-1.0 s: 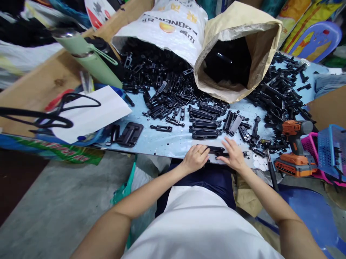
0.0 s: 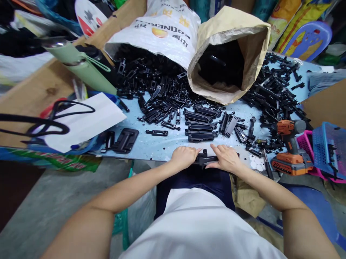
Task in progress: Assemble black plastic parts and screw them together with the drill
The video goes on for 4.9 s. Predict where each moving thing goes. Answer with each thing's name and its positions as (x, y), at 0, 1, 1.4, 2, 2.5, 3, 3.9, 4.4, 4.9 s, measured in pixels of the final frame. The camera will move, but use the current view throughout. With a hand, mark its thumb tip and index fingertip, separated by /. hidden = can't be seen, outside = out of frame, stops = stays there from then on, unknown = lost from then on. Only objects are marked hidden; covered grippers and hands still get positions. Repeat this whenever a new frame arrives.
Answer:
small hammer with black handle: (266, 161) (266, 161) (266, 161) (266, 161) (266, 161) (266, 161) (254, 146) (258, 140) (263, 148)
black hinged plastic assembly: (208, 158) (209, 153) (207, 152) (217, 150) (213, 152) (213, 150) (214, 150) (213, 149) (211, 168)
left hand: (200, 149)/(192, 153) (203, 144)/(196, 149) (202, 144)/(195, 148) (207, 142)/(199, 147) (207, 144)/(200, 149) (208, 143)/(200, 147) (199, 151)/(205, 145) (202, 148)/(203, 143) (205, 159)/(199, 160)
right hand: (205, 164)/(213, 151) (206, 158)/(208, 149) (206, 159)/(206, 145) (236, 150)/(239, 142) (213, 148)/(219, 144) (211, 156)/(211, 142) (255, 150)/(253, 153) (257, 148)/(256, 152) (223, 171)/(226, 165)

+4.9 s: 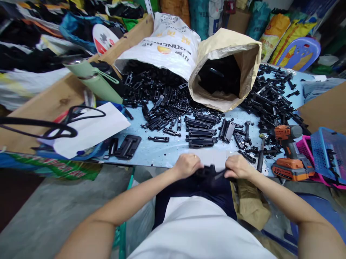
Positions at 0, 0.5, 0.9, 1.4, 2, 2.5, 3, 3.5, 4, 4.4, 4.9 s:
orange cordless drill: (290, 150) (290, 150) (292, 149) (288, 140) (283, 126) (217, 94) (214, 102) (210, 110) (209, 119) (204, 126) (225, 114)
black hinged plastic assembly: (211, 173) (224, 184) hidden hidden hidden hidden hidden hidden hidden hidden hidden
left hand: (204, 164)/(199, 166) (216, 191)/(220, 168) (218, 135)/(206, 126) (223, 124)/(213, 118) (225, 128)/(215, 117) (225, 130)/(215, 118) (226, 131)/(216, 118) (223, 145)/(213, 130) (222, 144)/(213, 131) (220, 143)/(213, 132) (217, 141)/(209, 131)
right hand: (223, 176)/(226, 171) (217, 161)/(217, 150) (291, 147)/(294, 144) unknown

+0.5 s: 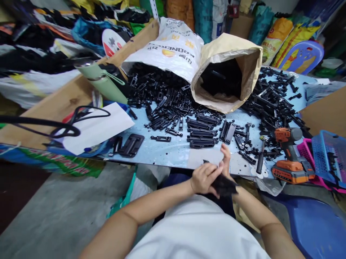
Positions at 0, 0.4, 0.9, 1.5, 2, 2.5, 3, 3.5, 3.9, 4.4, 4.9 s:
orange cordless drill: (290, 153) (291, 152) (286, 143) (280, 129) (216, 96) (213, 104) (208, 112) (206, 121) (201, 128) (222, 116) (240, 107)
left hand: (214, 191)/(219, 168) (218, 136)/(206, 128) (223, 126)/(214, 119) (225, 130)/(216, 119) (225, 132)/(216, 119) (226, 132)/(216, 120) (223, 146)/(213, 132) (221, 146)/(213, 133) (220, 144)/(214, 133) (217, 143)/(209, 133) (212, 128)/(209, 119)
right hand: (217, 162)/(216, 151) (289, 149)/(292, 147) unknown

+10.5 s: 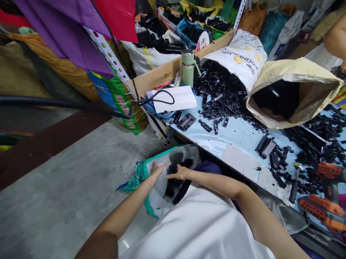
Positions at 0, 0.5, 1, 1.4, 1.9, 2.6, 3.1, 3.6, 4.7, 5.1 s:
black plastic channel piece: hidden (269, 150) (269, 150) (267, 147) (245, 152) (243, 150) (241, 159) (242, 157) (231, 157) (237, 157)
short black plastic link: hidden hidden hidden (216, 121) (239, 143) (236, 147) (228, 167) (228, 163) stops
long black plastic arm: hidden hidden hidden hidden hidden hidden hidden (262, 152) (247, 168) (251, 170)
right hand: (165, 182)/(176, 167) (230, 165)/(229, 159) (274, 156)/(277, 153) (267, 144)/(268, 141) (245, 144)/(240, 140) (240, 151)/(239, 142) (300, 144)/(295, 147) (270, 156)/(274, 149) (249, 170)/(249, 169) (253, 163)/(253, 162)

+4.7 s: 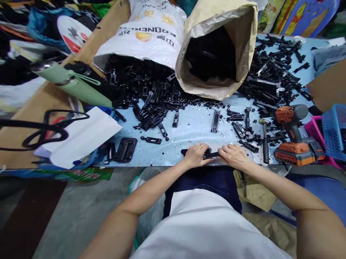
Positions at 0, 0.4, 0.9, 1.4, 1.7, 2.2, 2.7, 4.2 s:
black plastic channel piece: (195, 153) (202, 148) (202, 148) (202, 147) (203, 148) (203, 148) (205, 149) (193, 120)
long black plastic arm: (215, 154) (220, 153) (226, 151) (216, 151) (216, 152) (214, 153) (215, 152) hidden
black plastic channel piece: (216, 121) (216, 121) (216, 121) (216, 121) (216, 121) (216, 121) (216, 121) (220, 115)
left hand: (213, 160)/(209, 152) (201, 108)/(203, 106) (185, 128)/(186, 126) (184, 142)/(185, 140) (186, 144)/(187, 142) (190, 149)/(194, 145) (213, 156)/(214, 145) (183, 117)/(177, 114)
right hand: (216, 156)/(219, 153) (219, 145)/(221, 142) (227, 108)/(224, 107) (215, 145)/(217, 146) (214, 146)/(217, 147) (214, 146)/(216, 148) (215, 153)/(212, 148) (215, 114)/(219, 108)

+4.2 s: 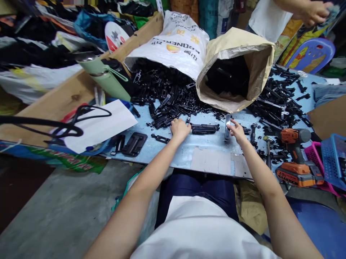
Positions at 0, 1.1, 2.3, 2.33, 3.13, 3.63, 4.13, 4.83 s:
black plastic channel piece: (228, 127) (211, 144) (218, 155) (219, 156) (225, 163) (226, 162) (216, 154) (217, 156)
short black plastic link: (188, 121) (200, 145) (199, 161) (199, 160) (215, 160) (216, 156) (210, 145) (208, 147)
left hand: (194, 123)/(188, 120) (203, 144)/(206, 137) (204, 152)/(205, 159) (204, 153)/(205, 161) (161, 85)/(156, 81) (102, 46)/(117, 48) (209, 149)/(211, 143) (206, 151)/(206, 146)
right hand: (224, 126)/(227, 121) (209, 147)/(205, 136) (216, 151)/(217, 135) (216, 152)/(217, 136) (217, 148)/(218, 146) (217, 145)/(218, 145) (214, 135)/(216, 136) (210, 138)/(210, 140)

